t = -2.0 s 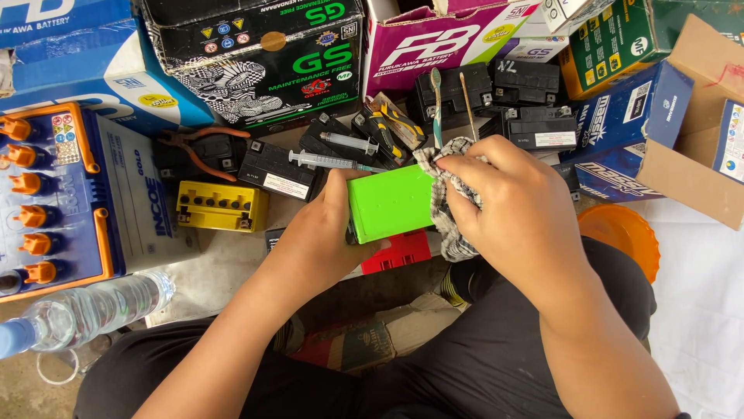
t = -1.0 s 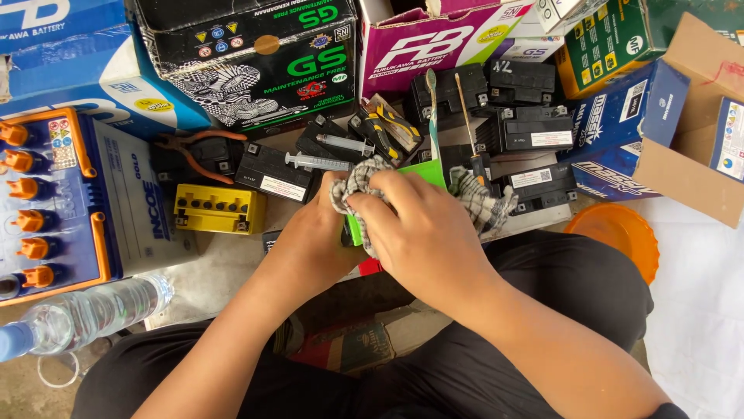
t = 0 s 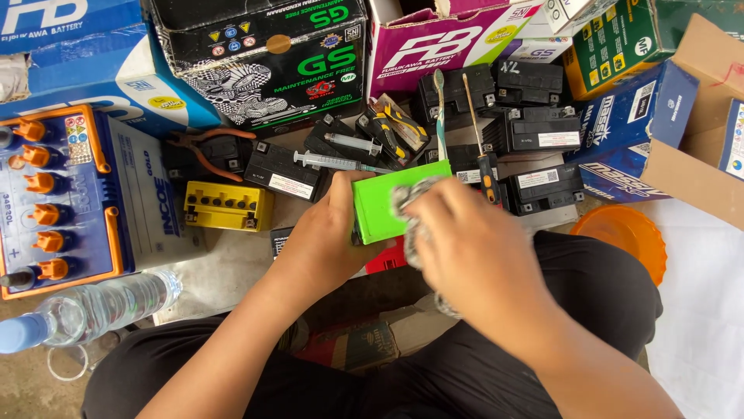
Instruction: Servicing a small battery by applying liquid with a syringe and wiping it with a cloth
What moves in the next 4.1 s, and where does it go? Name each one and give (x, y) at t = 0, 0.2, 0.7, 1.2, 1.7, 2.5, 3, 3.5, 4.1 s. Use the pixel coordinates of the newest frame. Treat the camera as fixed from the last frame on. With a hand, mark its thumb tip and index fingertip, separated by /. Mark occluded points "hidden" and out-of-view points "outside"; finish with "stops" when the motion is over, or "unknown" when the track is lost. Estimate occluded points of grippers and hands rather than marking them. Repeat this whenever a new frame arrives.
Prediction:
checkered cloth: (416, 209) (425, 188) (404, 227) (379, 183) (398, 218) (441, 210) (380, 205) (369, 203) (376, 221)
right hand: (427, 228)/(416, 211) (437, 195)/(433, 175) (411, 249)/(404, 224) (374, 204)/(374, 190) (402, 233)/(398, 216) (445, 206)/(450, 188) (387, 236)/(384, 211) (367, 222)/(371, 221) (370, 247)/(368, 240)

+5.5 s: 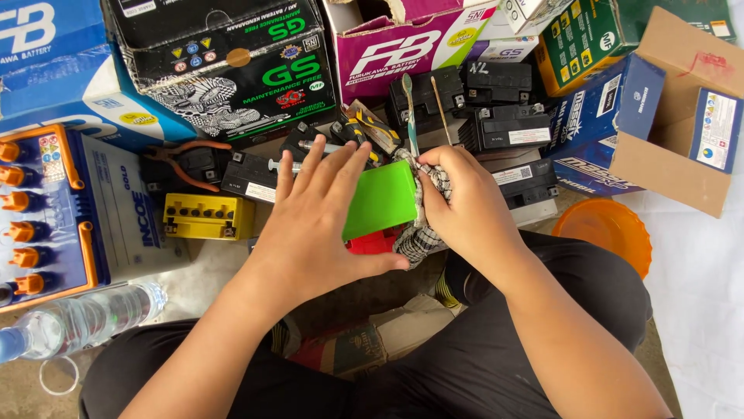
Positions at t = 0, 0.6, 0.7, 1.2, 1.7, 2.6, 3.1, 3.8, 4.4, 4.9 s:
small green battery: (372, 201) (379, 200) (377, 202) (374, 186) (369, 196) (362, 193) (363, 191) (361, 194) (349, 209) (353, 209)
checkered cloth: (423, 212) (413, 228) (414, 234) (432, 192) (410, 185) (312, 211) (314, 195) (310, 209) (360, 175) (375, 188)
left hand: (405, 267)/(363, 147) (393, 226)/(375, 166) (390, 230)/(374, 167) (397, 223)/(360, 151) (391, 237)/(356, 164) (347, 249)/(317, 194) (341, 242)/(315, 191) (343, 243)/(316, 203) (357, 250)/(317, 194) (361, 248)/(318, 192)
right hand: (423, 181)/(425, 163) (408, 186)/(409, 170) (403, 194)/(407, 179) (429, 166)/(429, 146) (399, 185)/(396, 163) (313, 231)/(309, 221) (316, 210)/(308, 191) (311, 233)/(306, 217) (363, 188)/(356, 169) (383, 203)/(375, 180)

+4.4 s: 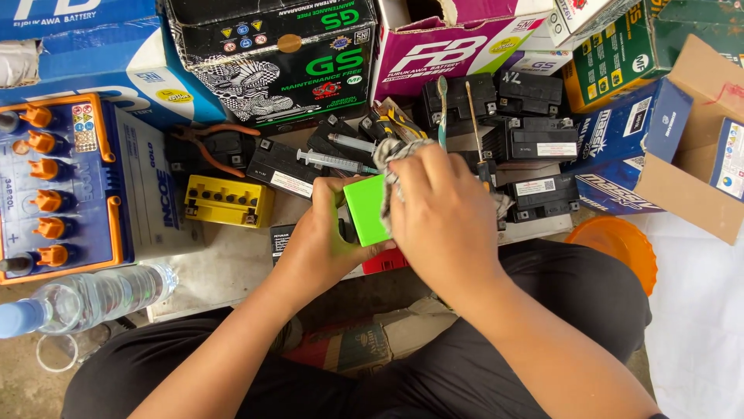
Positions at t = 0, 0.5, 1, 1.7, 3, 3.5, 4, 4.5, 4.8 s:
checkered cloth: (401, 172) (416, 187) (406, 244) (349, 204) (347, 225) (346, 224) (342, 226) (347, 216) (339, 208)
left hand: (382, 247)/(347, 187) (387, 245)/(349, 186) (352, 265)/(342, 168) (348, 205)/(337, 152) (343, 226)/(330, 206) (345, 226)/(331, 206) (342, 226)/(332, 205) (352, 217)/(335, 190) (334, 200)/(321, 174)
right hand: (402, 185)/(399, 166) (422, 202)/(418, 179) (408, 214)/(406, 188) (405, 160)/(395, 138) (416, 150)/(393, 146) (411, 154)/(388, 157) (349, 251)/(347, 168) (386, 248)/(361, 174) (396, 253)/(373, 181)

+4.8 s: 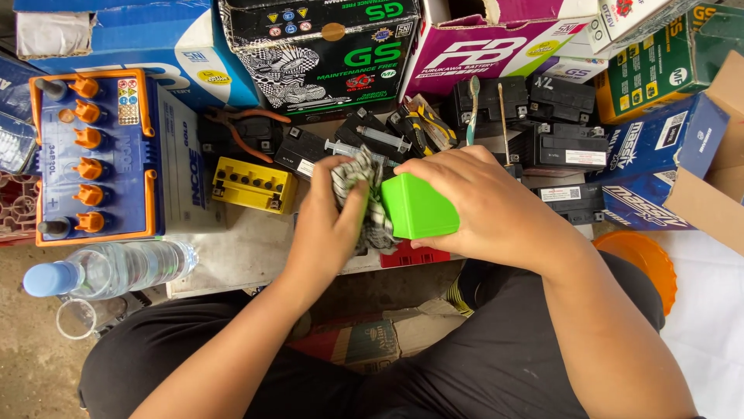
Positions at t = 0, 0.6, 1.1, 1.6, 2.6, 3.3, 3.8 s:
small green battery: (421, 206) (448, 197) (444, 191) (430, 187) (431, 187) (421, 185) (432, 189)
checkered cloth: (364, 198) (384, 189) (381, 180) (374, 176) (441, 187) (454, 185) (398, 193)
left hand: (361, 190)/(349, 164) (387, 195)/(373, 151) (388, 173)/(368, 141) (378, 164)/(359, 131) (460, 216)/(458, 177) (466, 209)/(458, 173) (405, 198)/(394, 164)
right hand: (419, 245)/(402, 173) (432, 239)/(439, 159) (428, 238)/(451, 153) (417, 235)/(438, 147) (456, 235)/(465, 159) (465, 225)/(462, 160) (440, 234)/(451, 160)

